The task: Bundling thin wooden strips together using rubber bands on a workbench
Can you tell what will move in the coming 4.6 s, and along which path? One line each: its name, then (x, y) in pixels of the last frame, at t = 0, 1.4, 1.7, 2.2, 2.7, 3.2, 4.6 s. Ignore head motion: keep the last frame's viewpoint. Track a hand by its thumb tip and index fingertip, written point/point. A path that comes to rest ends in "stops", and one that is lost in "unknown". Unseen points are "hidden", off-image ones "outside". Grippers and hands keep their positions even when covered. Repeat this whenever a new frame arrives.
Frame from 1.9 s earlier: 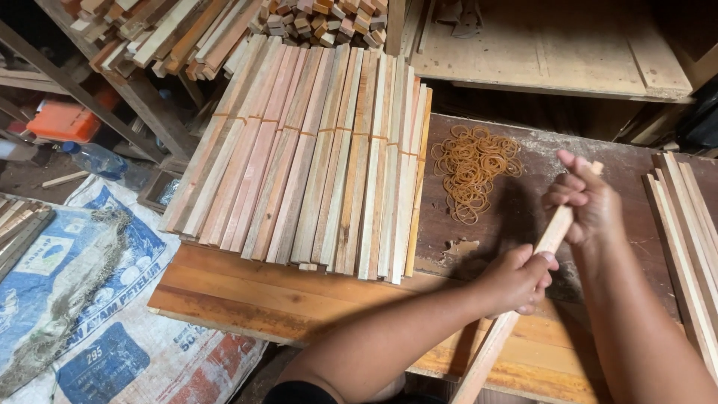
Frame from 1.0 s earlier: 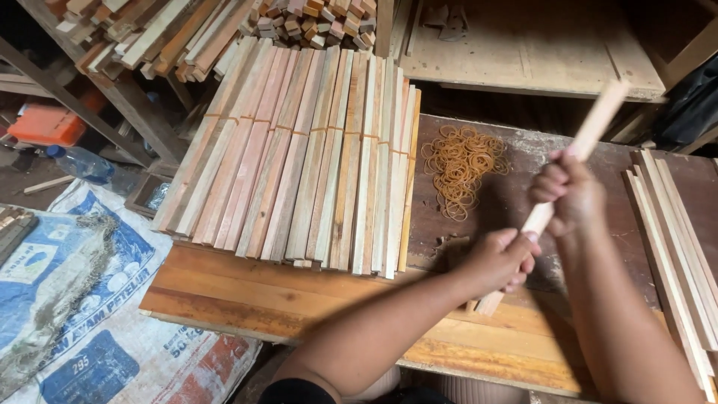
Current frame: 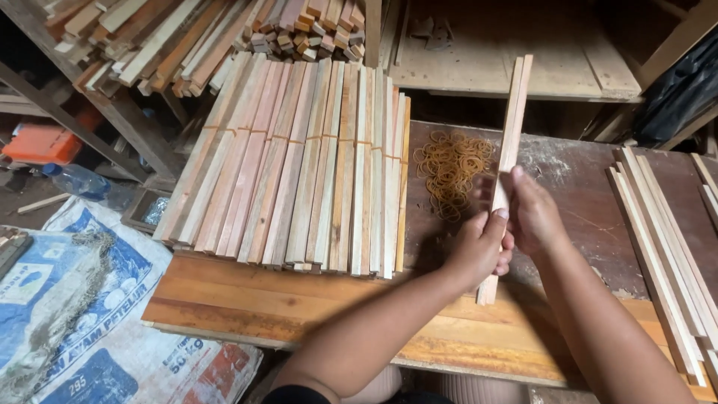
bundle of wooden strips: (505, 182) (239, 157) (243, 154) (238, 147) stops
reddish-brown wooden strip: hidden hidden hidden hidden (627, 250) (658, 244) (598, 189)
left hand: (502, 210)/(513, 228) (220, 239)/(206, 228) (211, 237)/(200, 229) (208, 237)/(193, 231) (480, 292)/(474, 281) (503, 270)/(503, 252) (532, 254)/(524, 233)
right hand: (509, 171)/(494, 178) (237, 137)/(236, 118) (247, 159)/(249, 142) (340, 176)/(335, 167) (569, 176)/(577, 172) (624, 217)/(655, 219) (576, 186)/(575, 187)

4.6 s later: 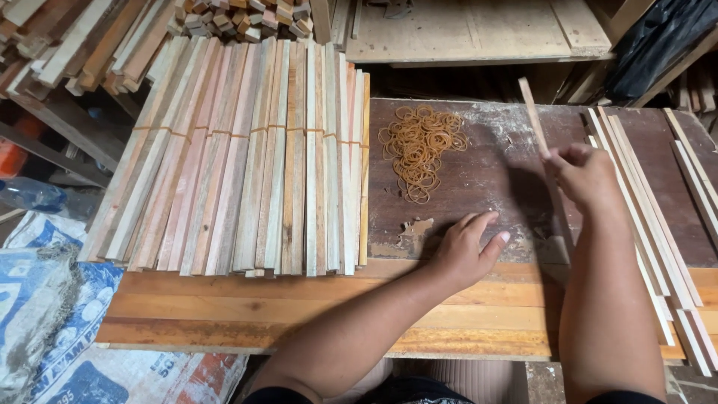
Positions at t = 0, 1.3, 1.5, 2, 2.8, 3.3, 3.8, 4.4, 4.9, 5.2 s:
reddish-brown wooden strip: (552, 180) (446, 166) (452, 169) (464, 182) (459, 185) (465, 189) (452, 193) (414, 177) (418, 185) (436, 203)
pale wooden strip: (630, 224) (597, 167) (523, 149) (476, 178) (472, 179) (476, 183) (464, 187) (441, 176) (446, 182) (453, 200)
tan rubber band: hidden hidden hidden hidden hidden hidden hidden (455, 157) (464, 151) (470, 147)
left hand: (503, 236)/(496, 214) (459, 193)/(461, 193) (461, 196)/(467, 197) (471, 202)/(480, 208) (472, 203)/(483, 213) (475, 207)/(486, 219) (463, 195)/(475, 209) (443, 190)/(458, 200) (450, 191)/(462, 201) (450, 206)/(461, 218)
right hand: (547, 160)/(546, 160) (589, 166)/(604, 166) (524, 158)/(525, 158) (468, 165)/(467, 165) (465, 168)/(461, 167) (468, 165)/(461, 163) (459, 163)/(453, 166) (441, 174)/(440, 168) (464, 148)/(469, 136) (477, 139)/(479, 132)

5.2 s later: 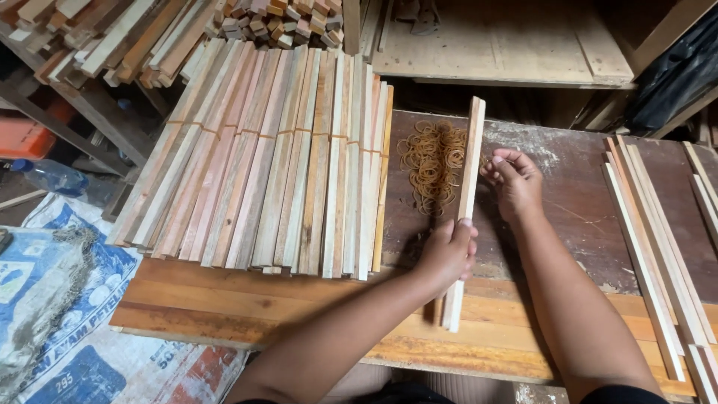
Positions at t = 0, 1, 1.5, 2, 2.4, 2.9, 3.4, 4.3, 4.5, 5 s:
reddish-brown wooden strip: (462, 213) (474, 254) (470, 250) (475, 252) (471, 254) (477, 258) (457, 236) (484, 255) (489, 266) (463, 229)
pale wooden strip: (469, 214) (479, 257) (475, 253) (480, 255) (477, 257) (482, 262) (466, 237) (491, 258) (496, 269) (472, 231)
tan rubber band: (488, 164) (533, 152) (537, 155) (542, 160) (537, 166) (544, 174) (495, 150) (540, 155) (547, 171) (486, 155)
left hand: (465, 220)/(475, 233) (471, 263)/(480, 274) (468, 262)/(474, 274) (472, 269)/(476, 275) (472, 264)/(476, 275) (477, 270)/(481, 281) (463, 244)/(473, 251) (484, 273)/(479, 287) (490, 281)/(492, 291) (466, 252)/(475, 256)
right hand: (495, 156)/(498, 150) (533, 144)/(522, 149) (537, 152)/(550, 149) (543, 151)/(542, 150) (529, 159)/(535, 144) (542, 154)/(540, 145) (536, 143)/(524, 138) (537, 140)/(547, 127) (543, 148)/(540, 137) (509, 120)/(472, 135)

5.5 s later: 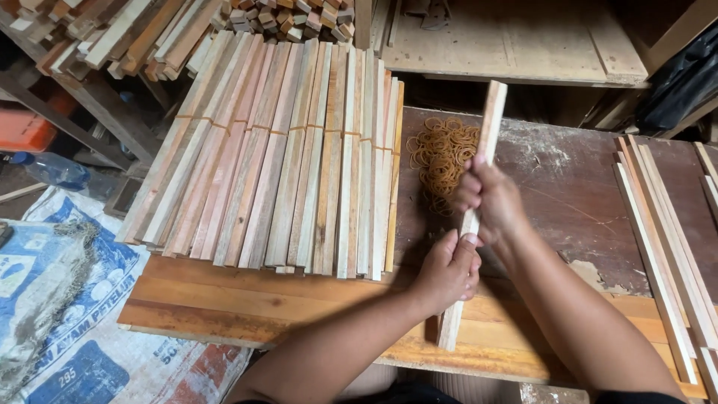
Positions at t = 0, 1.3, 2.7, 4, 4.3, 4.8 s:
reddish-brown wooden strip: (469, 215) (455, 196) (242, 153) (237, 136) stops
pale wooden strip: (477, 217) (463, 196) (249, 155) (243, 137) stops
pale wooden strip: (654, 269) (654, 269) (654, 269) (654, 269) (654, 269) (649, 251)
tan rubber band: (479, 180) (454, 190) hidden hidden hidden hidden
left hand: (472, 236)/(481, 245) (458, 217)/(471, 229) (188, 261)/(193, 255) (455, 341)/(452, 273) (523, 246)/(509, 218) (516, 236)/(508, 219)
right hand: (481, 155)/(469, 164) (460, 184)/(441, 186) (219, 126)/(222, 98) (439, 141)/(440, 118) (583, 175)/(611, 176) (628, 230)/(649, 230)

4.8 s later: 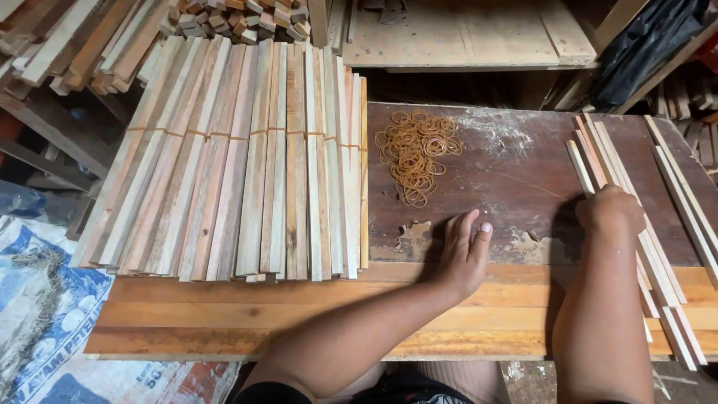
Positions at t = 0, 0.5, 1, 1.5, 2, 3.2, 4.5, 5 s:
pale wooden strip: (608, 230) (516, 188) (470, 202) (467, 198) (466, 201) (480, 195) (439, 187) (432, 185)
pinkish wooden strip: (617, 208) (617, 208) (617, 208) (620, 213) (612, 212) (483, 197) (445, 187) (442, 185)
left hand: (483, 228)/(476, 212) (493, 235)/(486, 221) (474, 226)/(483, 232) (474, 222)/(480, 231) (473, 223)/(478, 233) (476, 227)/(481, 227) (450, 214)/(460, 228) (448, 212)/(458, 225)
right hand: (589, 211)/(608, 209) (514, 178)/(513, 177) (576, 181)/(605, 192) (602, 215)/(626, 215) (576, 200)/(596, 219) (471, 181)/(471, 184) (448, 184)/(450, 182) (447, 182)/(446, 174)

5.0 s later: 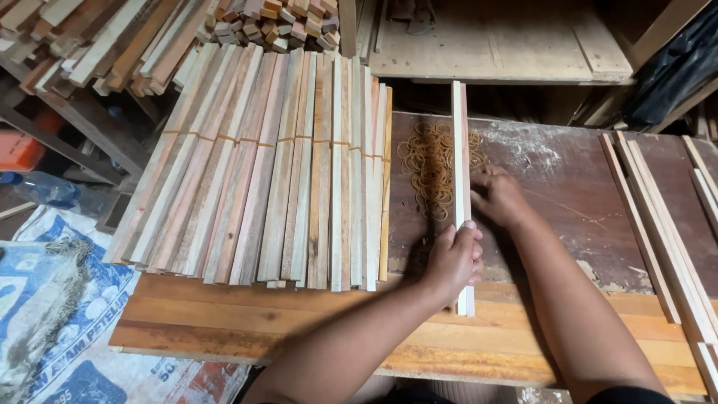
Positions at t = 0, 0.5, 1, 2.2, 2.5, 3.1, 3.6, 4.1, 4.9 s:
pale wooden strip: (459, 199) (458, 202) (477, 213) (511, 244) (508, 226) (488, 203) (510, 211) (510, 215) (478, 183)
pinkish wooden strip: (467, 199) (466, 202) (485, 215) (518, 249) (514, 230) (495, 204) (517, 215) (517, 218) (485, 186)
tan rubber band: (477, 171) (478, 175) (529, 157) (565, 142) (548, 134) (508, 106) (547, 92) (536, 134) (483, 142)
left hand: (471, 226)/(480, 240) (470, 227)/(478, 241) (481, 242)/(486, 252) (508, 272)/(506, 279) (502, 258)/(504, 276) (491, 234)/(497, 254) (510, 254)/(508, 270) (508, 255)/(513, 273) (483, 221)/(491, 237)
right hand: (470, 196)/(469, 188) (481, 172)/(480, 170) (531, 157)/(532, 146) (567, 135)/(563, 130) (538, 140)/(544, 122) (530, 97)/(552, 80) (545, 88)/(549, 75) (538, 110)/(524, 125) (501, 116)/(469, 127)

